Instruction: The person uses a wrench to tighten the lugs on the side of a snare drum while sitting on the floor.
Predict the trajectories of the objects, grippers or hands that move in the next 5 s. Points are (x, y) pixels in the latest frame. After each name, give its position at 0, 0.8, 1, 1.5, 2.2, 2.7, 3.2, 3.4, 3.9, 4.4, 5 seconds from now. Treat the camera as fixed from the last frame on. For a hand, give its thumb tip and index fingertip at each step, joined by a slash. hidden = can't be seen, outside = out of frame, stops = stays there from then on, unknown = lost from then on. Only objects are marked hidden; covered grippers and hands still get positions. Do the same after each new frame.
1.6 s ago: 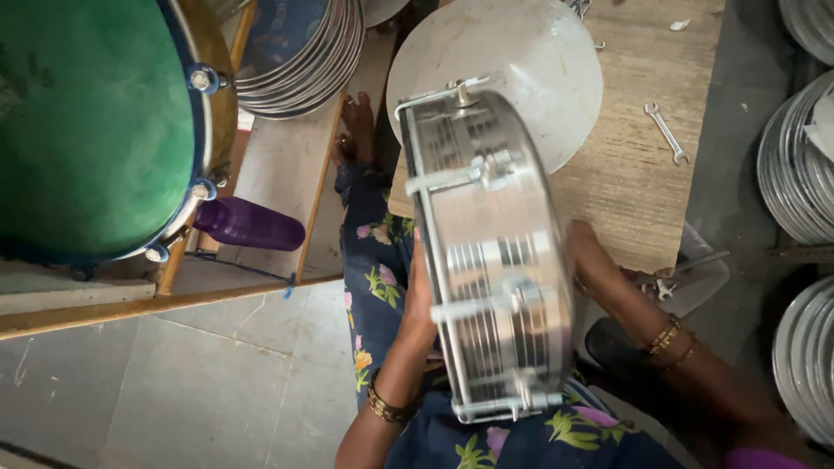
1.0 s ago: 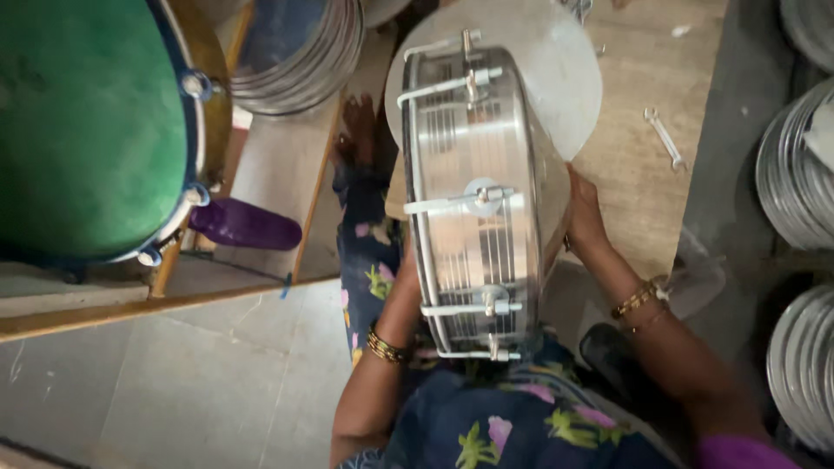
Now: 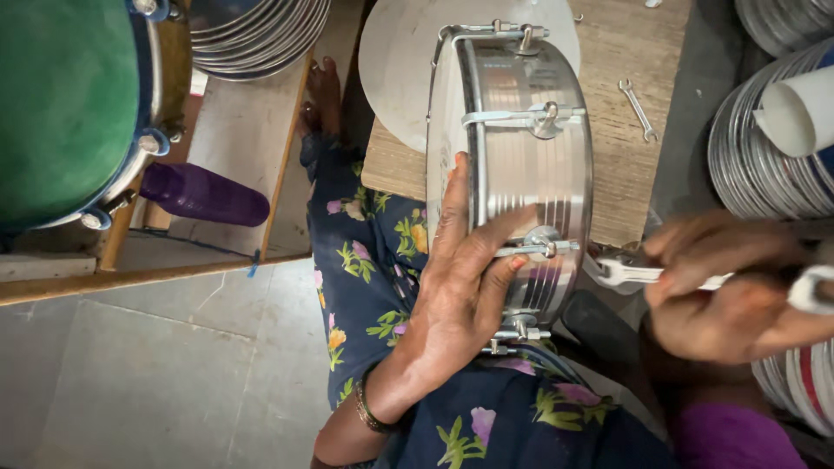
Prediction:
chrome snare drum: (508, 182) (510, 179) (512, 181) (512, 177) (508, 180) (511, 176) (515, 175) (513, 173) (512, 178) (519, 163) (515, 165)
large open-ended steel wrench: (710, 281) (639, 192) (703, 293) (641, 208) (645, 279) (625, 189) (658, 302) (667, 271) (716, 286) (700, 317) (671, 330)
left hand: (519, 258)/(525, 209) (532, 265)/(539, 242) (533, 266)/(539, 245) (532, 257)/(533, 237) (525, 244)/(525, 223) (539, 264)/(540, 243) (542, 267)/(540, 242) (540, 266)/(538, 243) (539, 268)/(538, 246) (549, 262)/(543, 238) (553, 261)/(543, 235)
right hand: (754, 280)/(816, 252) (664, 171)/(681, 109) (682, 290)/(734, 279) (651, 174)/(667, 138) (653, 283)/(715, 267) (637, 149)/(632, 120) (676, 339)/(708, 321) (678, 275)/(714, 249) (707, 285)/(752, 270) (659, 340)/(756, 344) (688, 395)/(652, 333)

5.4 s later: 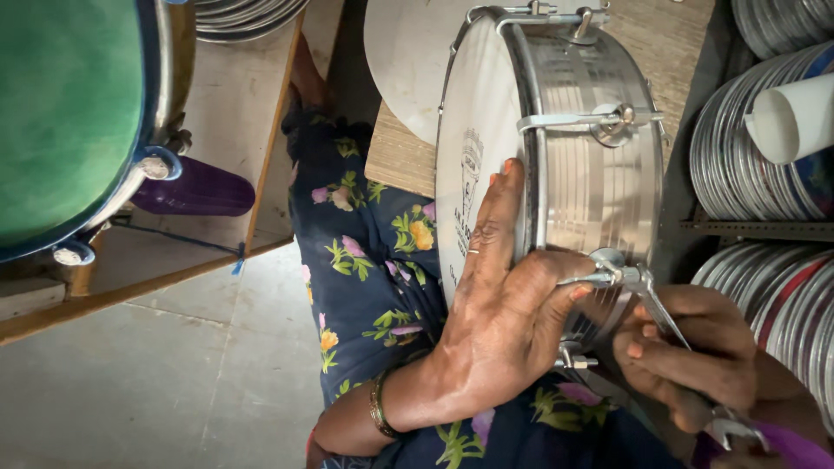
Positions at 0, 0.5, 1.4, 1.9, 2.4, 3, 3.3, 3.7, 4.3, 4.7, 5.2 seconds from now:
large open-ended steel wrench: (688, 354) (748, 236) (712, 234) (687, 362) (684, 237) (668, 350) (682, 275) (739, 355) (690, 215) (739, 334) (676, 358)
left hand: (582, 288)/(577, 268) (588, 302)/(589, 280) (577, 293)/(576, 273) (563, 292)/(570, 272) (570, 282)/(568, 272) (562, 291)/(559, 274) (559, 291)/(558, 276) (557, 286)/(555, 269) (556, 304)/(557, 289) (558, 300)/(560, 283) (566, 291)/(568, 271)
right hand: (661, 379)/(652, 339) (722, 216)/(762, 174) (744, 218)/(789, 185) (644, 369)/(681, 384) (692, 223)/(742, 186) (654, 361)/(717, 388) (675, 256)/(735, 245) (782, 399)/(724, 369) (705, 171)/(693, 153) (804, 313)/(764, 317) (617, 364)/(655, 377)

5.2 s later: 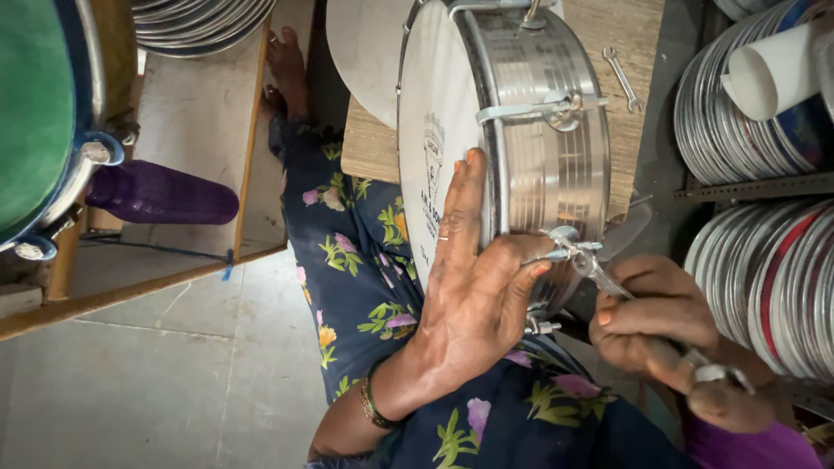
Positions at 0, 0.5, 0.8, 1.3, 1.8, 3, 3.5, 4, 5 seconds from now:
chrome snare drum: (503, 154) (504, 154) (502, 157) (503, 154) (489, 168) (495, 173) (476, 217) (490, 205) (494, 185)
large open-ended steel wrench: (652, 319) (663, 333) (657, 318) (671, 283) (681, 230) (619, 180) (590, 304) (699, 289) (652, 285)
left hand: (538, 262)/(536, 240) (540, 273)/(538, 253) (538, 266)/(537, 244) (539, 266)/(536, 246) (529, 254)/(520, 239) (520, 246)/(519, 230) (488, 227)/(487, 181) (497, 248)/(509, 212) (500, 256)/(497, 235)
right hand: (597, 331)/(632, 339) (592, 318)/(678, 358) (607, 320)/(625, 311) (693, 293)/(737, 258) (712, 195)/(744, 161) (606, 129)/(606, 114) (571, 290)/(586, 275) (782, 339)/(785, 295) (754, 332)/(692, 291)

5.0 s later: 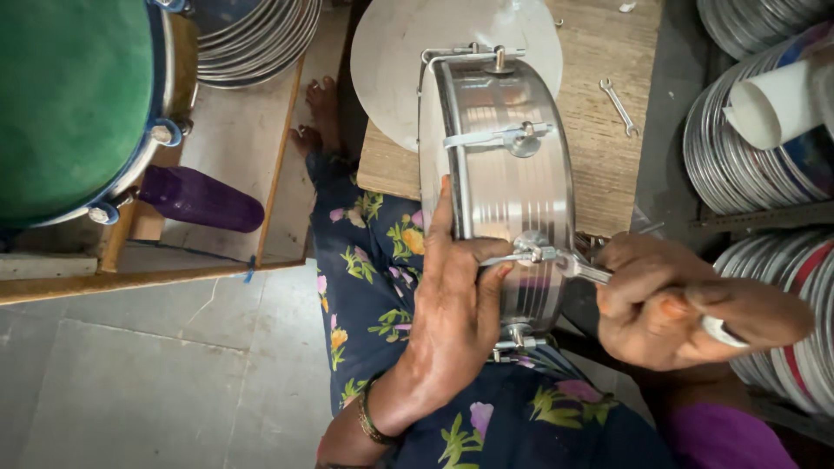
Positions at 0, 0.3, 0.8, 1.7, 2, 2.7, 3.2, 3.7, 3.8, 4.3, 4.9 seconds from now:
chrome snare drum: (496, 198) (495, 190) (500, 189) (501, 189) (503, 188) (502, 190) (506, 199) (501, 195) (501, 191) (502, 182) (501, 190)
large open-ended steel wrench: (645, 296) (612, 316) (679, 225) (645, 284) (614, 211) (624, 277) (660, 242) (622, 309) (641, 323) (626, 265) (620, 280)
left hand: (501, 261)/(498, 241) (509, 271)/(505, 252) (514, 262)/(503, 239) (513, 257)/(504, 235) (519, 264)/(513, 241) (513, 260)/(509, 242) (513, 256)/(506, 235) (511, 256)/(505, 236) (512, 255)/(505, 236) (517, 253)/(508, 236) (513, 247)/(510, 229)
right hand: (745, 344)/(677, 298) (626, 304)/(638, 267) (690, 225)/(694, 197) (693, 295)/(669, 265) (603, 175)/(606, 160) (623, 263)/(659, 258) (661, 214)/(725, 194) (596, 303)/(670, 355) (607, 308)/(685, 357) (618, 249)/(665, 239) (607, 289)/(662, 271)

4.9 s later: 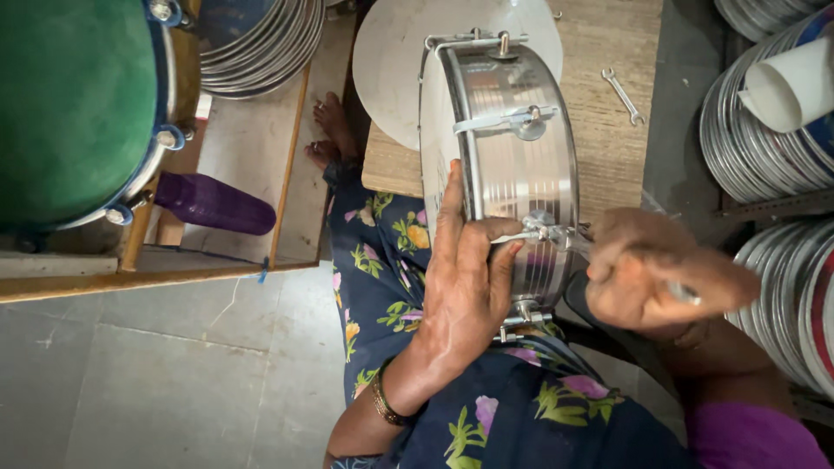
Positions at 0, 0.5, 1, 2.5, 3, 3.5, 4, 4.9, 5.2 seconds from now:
chrome snare drum: (499, 182) (500, 182) (494, 174) (497, 175) (492, 189) (482, 206) (476, 201) (470, 190) (472, 201)
large open-ended steel wrench: (623, 264) (583, 166) (615, 265) (615, 188) (602, 180) (673, 269) (579, 222) (580, 149) (542, 101)
left hand: (515, 238)/(510, 220) (516, 239)/(508, 220) (518, 243)/(509, 222) (524, 247)/(514, 222) (517, 222)/(464, 168) (493, 198)/(483, 163) (503, 217)/(488, 176) (505, 224)/(488, 177) (502, 226)/(487, 178)
right hand: (611, 275)/(664, 252) (571, 122)/(571, 101) (601, 245)/(639, 238) (621, 159)/(644, 141) (600, 133)/(609, 119) (686, 251)/(738, 216) (531, 229)/(605, 206) (574, 102)/(590, 79) (533, 34)/(527, 11)

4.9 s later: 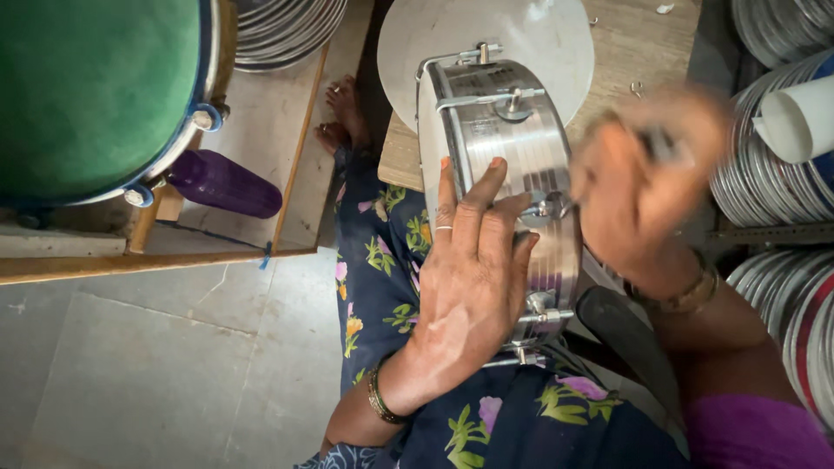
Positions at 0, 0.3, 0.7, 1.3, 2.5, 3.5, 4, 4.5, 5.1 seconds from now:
chrome snare drum: (499, 206) (500, 217) (500, 214) (499, 225) (505, 218) (510, 226) stops
large open-ended steel wrench: (612, 176) (579, 126) (619, 211) (622, 202) (539, 133) (553, 134) (599, 193) (632, 163) (542, 132)
right hand: (610, 130)/(629, 110) (579, 62)/(575, 40) (618, 158)/(645, 145) (640, 148)/(658, 135) (517, 83)/(510, 75) (536, 65)/(529, 60) (582, 144)/(589, 128) (623, 108)/(622, 87) (506, 83)/(501, 77)

